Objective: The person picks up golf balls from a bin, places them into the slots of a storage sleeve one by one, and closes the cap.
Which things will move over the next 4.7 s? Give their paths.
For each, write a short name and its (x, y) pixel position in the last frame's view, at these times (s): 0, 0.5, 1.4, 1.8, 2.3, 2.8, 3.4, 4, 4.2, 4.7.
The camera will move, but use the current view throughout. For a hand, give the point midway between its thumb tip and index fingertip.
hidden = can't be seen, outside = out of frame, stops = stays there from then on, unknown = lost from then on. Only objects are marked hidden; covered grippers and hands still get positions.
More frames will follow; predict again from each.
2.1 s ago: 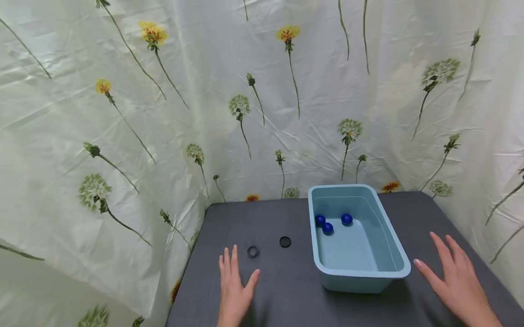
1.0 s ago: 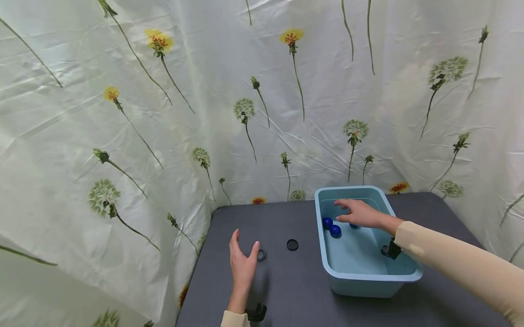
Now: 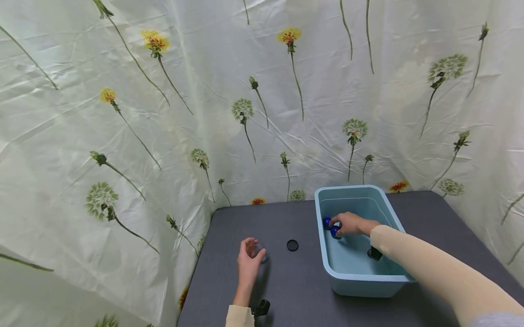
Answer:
blue golf ball: (336, 233) (339, 236) (341, 232) (342, 226) (340, 217) (328, 221) (313, 232) (307, 239) (307, 241) (308, 244)
clear plastic tube sleeve: (260, 250) (260, 250) (261, 251) (263, 252) (268, 249) (273, 249) (283, 253) (288, 254) stops
left hand: (257, 246) (264, 247) (266, 248) (267, 248) (269, 248) (276, 247) (287, 250) (291, 254) stops
right hand: (332, 234) (336, 241) (338, 235) (337, 230) (335, 218) (323, 222) (307, 235) (302, 240) (302, 243) (302, 246)

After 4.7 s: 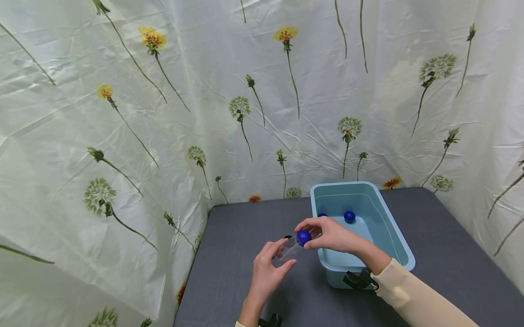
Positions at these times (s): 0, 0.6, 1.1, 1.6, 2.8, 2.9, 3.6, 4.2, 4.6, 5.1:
blue golf ball: (304, 238) (280, 262) (274, 265) stops
blue golf ball: (322, 217) (322, 217) (322, 217) (322, 217) (325, 225) (326, 229) (328, 230) (331, 229) (331, 223) (326, 222)
right hand: (298, 240) (299, 242) (308, 223) (319, 207) (323, 226) (323, 230) (325, 234) (329, 233) (327, 228) (322, 226)

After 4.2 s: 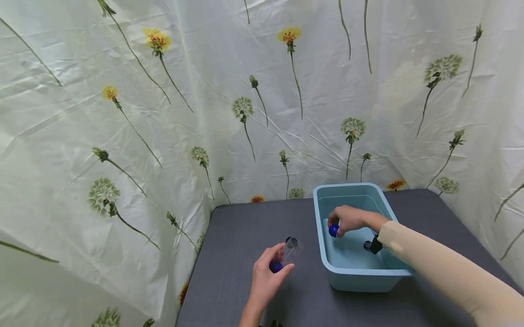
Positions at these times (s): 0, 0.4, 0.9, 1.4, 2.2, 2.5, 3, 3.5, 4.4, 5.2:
blue golf ball: (334, 231) (334, 224) (329, 224) (314, 235) (307, 243) (299, 250) (287, 263) stops
blue golf ball: (353, 219) (353, 219) (353, 219) (353, 219) (353, 219) (353, 219) (353, 219) (353, 219) (353, 219) (341, 227)
right hand: (332, 235) (330, 229) (325, 228) (309, 239) (301, 247) (300, 248) (301, 242) (312, 212) (334, 211) (338, 229)

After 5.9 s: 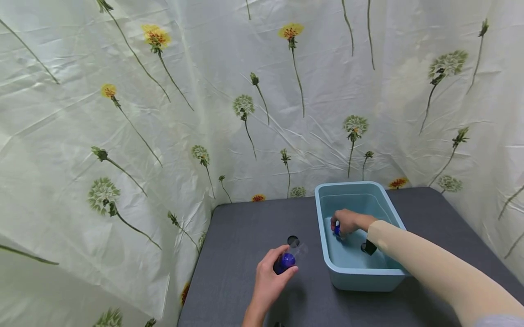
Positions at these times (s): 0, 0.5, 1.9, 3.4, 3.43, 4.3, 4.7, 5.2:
blue golf ball: (279, 267) (280, 267) (285, 266) (251, 274) stops
blue golf ball: (288, 261) (288, 260) (294, 259) (255, 264) stops
blue golf ball: (338, 231) (340, 224) (322, 235) (260, 252) stops
clear plastic tube sleeve: (291, 258) (291, 257) (297, 256) (256, 263) stops
left hand: (292, 259) (293, 258) (299, 257) (258, 262) stops
right hand: (337, 235) (337, 230) (313, 239) (271, 243) (270, 243) (282, 239) (285, 246) (281, 243)

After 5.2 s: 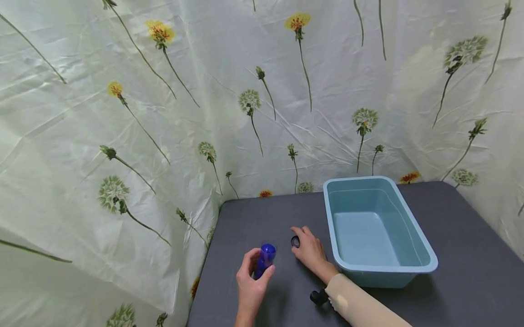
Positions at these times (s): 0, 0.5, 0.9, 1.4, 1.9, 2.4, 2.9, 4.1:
blue golf ball: (260, 272) (255, 272) (256, 272) (265, 270) (273, 270) (275, 270) (278, 265) hidden
blue golf ball: (264, 263) (260, 262) (262, 263) (271, 262) (280, 262) (282, 261) (283, 258) hidden
blue golf ball: (268, 252) (265, 252) (267, 253) (278, 253) (287, 254) (289, 253) (289, 249) hidden
clear plastic tube sleeve: (264, 261) (261, 260) (263, 261) (273, 260) (282, 260) (283, 260) (284, 256) (257, 243)
round black cap: (296, 242) (281, 242) (279, 246) (287, 243) (297, 246) (298, 245) (298, 241) (253, 231)
left hand: (266, 259) (263, 259) (264, 259) (275, 260) (285, 260) (286, 259) (288, 256) (254, 240)
right hand: (289, 240) (274, 239) (273, 241) (277, 247) (285, 251) (287, 250) (288, 246) (361, 224)

